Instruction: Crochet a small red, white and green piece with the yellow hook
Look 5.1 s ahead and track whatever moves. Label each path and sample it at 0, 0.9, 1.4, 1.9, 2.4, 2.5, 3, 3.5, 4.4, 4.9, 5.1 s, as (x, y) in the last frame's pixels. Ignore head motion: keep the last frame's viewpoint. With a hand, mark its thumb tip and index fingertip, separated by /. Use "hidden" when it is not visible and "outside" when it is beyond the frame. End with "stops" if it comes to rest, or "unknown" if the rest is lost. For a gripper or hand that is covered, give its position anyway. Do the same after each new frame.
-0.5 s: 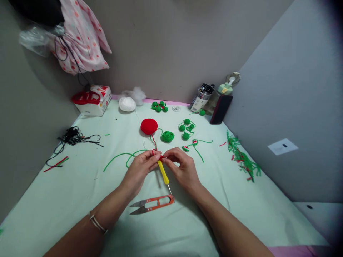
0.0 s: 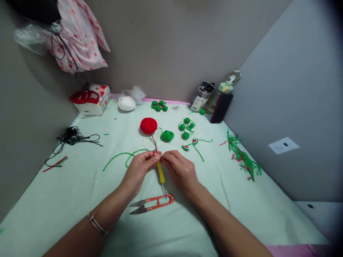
orange thread snips: (153, 203) (153, 203) (153, 203) (153, 203) (153, 203) (153, 203) (153, 203) (153, 203) (165, 185) (174, 162) (171, 161)
left hand: (163, 154)/(161, 158) (162, 155)/(155, 151) (163, 157)/(157, 151) (163, 154)/(158, 152) (160, 152)/(158, 152) (162, 153)/(159, 152) (161, 154)/(155, 151) (162, 155)/(156, 153) (160, 155)/(154, 151) (163, 156)/(158, 153) (163, 156)/(158, 153)
right hand: (164, 158)/(158, 159) (164, 159)/(158, 157) (164, 155)/(165, 158) (161, 158)/(162, 161) (162, 158)/(162, 161) (162, 158)/(162, 161) (165, 157)/(165, 160) (173, 150)/(172, 153) (167, 183)/(160, 183) (169, 164)/(174, 171) (170, 161)/(169, 169)

